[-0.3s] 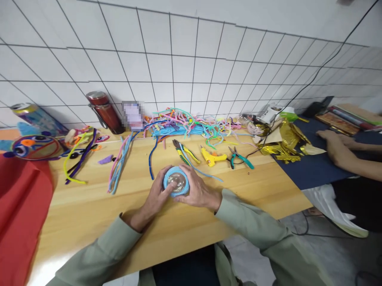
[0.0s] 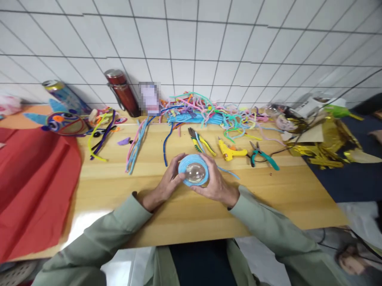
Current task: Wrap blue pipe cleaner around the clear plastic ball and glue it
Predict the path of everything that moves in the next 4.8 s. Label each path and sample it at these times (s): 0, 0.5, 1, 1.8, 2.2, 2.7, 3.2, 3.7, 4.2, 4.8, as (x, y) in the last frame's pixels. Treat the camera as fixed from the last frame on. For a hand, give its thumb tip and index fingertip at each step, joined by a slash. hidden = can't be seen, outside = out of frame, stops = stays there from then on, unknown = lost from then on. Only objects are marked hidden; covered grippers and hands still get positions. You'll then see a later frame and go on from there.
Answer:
clear plastic ball wrapped with blue pipe cleaner: (193, 171) (186, 165) (186, 166) (189, 166) (189, 165) (188, 169) stops
left hand: (183, 175)/(185, 155) (190, 177)/(176, 150) (187, 177)/(177, 152) (192, 179)/(181, 155) (193, 182)/(179, 158) (179, 165)/(181, 161) (181, 167)/(182, 160) stops
right hand: (188, 187)/(199, 154) (189, 186)/(199, 152) (192, 179)/(197, 153) (194, 176)/(197, 153) (192, 180)/(197, 153) (196, 181)/(194, 155) (196, 181)/(194, 154) (192, 182)/(195, 154) stops

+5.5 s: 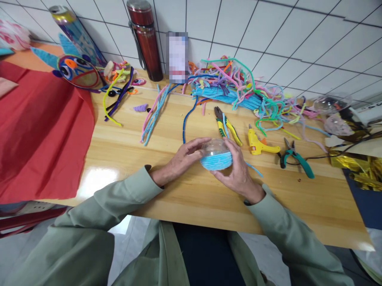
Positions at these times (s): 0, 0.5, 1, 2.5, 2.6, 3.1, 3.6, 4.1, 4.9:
left hand: (208, 152)/(213, 141) (209, 153)/(213, 141) (209, 152)/(213, 139) (210, 155)/(214, 139) (209, 154)/(214, 140) (208, 153)/(213, 138) (214, 167)/(212, 137) (198, 138)/(200, 146) (214, 170)/(206, 138)
right hand: (210, 169)/(224, 140) (211, 169)/(224, 140) (212, 169)/(226, 140) (212, 168)/(225, 139) (212, 168)/(226, 139) (213, 168)/(228, 138) (211, 170)/(227, 138) (214, 171)/(226, 139) (251, 151)/(249, 142)

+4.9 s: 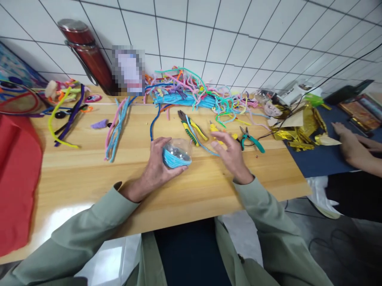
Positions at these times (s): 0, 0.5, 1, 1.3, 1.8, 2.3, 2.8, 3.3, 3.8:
yellow hot glue gun: (220, 134) (219, 134) (214, 142) (209, 149) (205, 155) stops
left hand: (185, 167)/(170, 140) (177, 162)/(173, 140) (182, 164)/(170, 136) (180, 163)/(170, 136) (181, 164)/(173, 136) stops
right hand: (210, 143)/(208, 135) (226, 138)/(220, 130) unknown

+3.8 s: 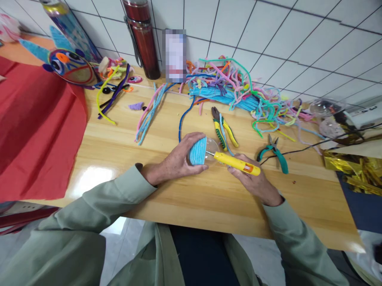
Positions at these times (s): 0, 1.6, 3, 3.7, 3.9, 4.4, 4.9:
yellow hot glue gun: (236, 164) hidden (250, 141) stops
left hand: (206, 169)/(208, 136) (206, 170)/(208, 139) (207, 175)/(210, 144) stops

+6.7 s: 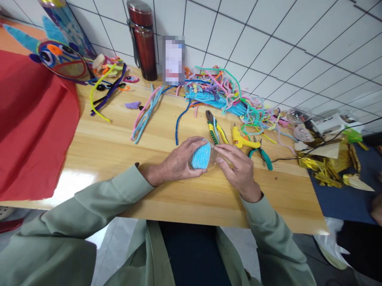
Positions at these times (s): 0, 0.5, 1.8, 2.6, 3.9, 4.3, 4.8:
right hand: (217, 157)/(210, 149) (216, 153)/(212, 154) (223, 147)/(218, 147) (236, 143)/(236, 147) (234, 145)/(236, 141) (233, 144)/(234, 142) (211, 122)/(219, 105)

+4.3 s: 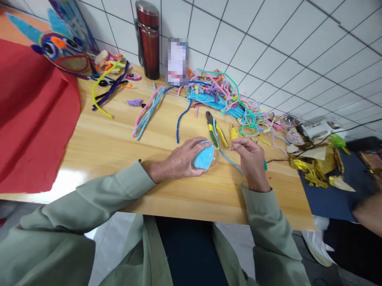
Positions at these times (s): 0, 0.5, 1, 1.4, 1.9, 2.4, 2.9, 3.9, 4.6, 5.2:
left hand: (204, 170)/(213, 144) (205, 170)/(212, 145) (204, 169)/(211, 143) (204, 168)/(210, 140) (206, 173)/(211, 139) (202, 163)/(210, 139) (201, 160)/(208, 138) (203, 158)/(203, 137) (204, 163)/(208, 142) (206, 163)/(210, 144)
right hand: (233, 144)/(233, 142) (214, 121)/(221, 106) (225, 141)/(223, 140) (219, 152)/(216, 144) (211, 159)/(211, 140) (205, 164)/(210, 141) (205, 164)/(211, 141) (202, 167)/(213, 141) (206, 164)/(210, 141) (206, 166)/(210, 143)

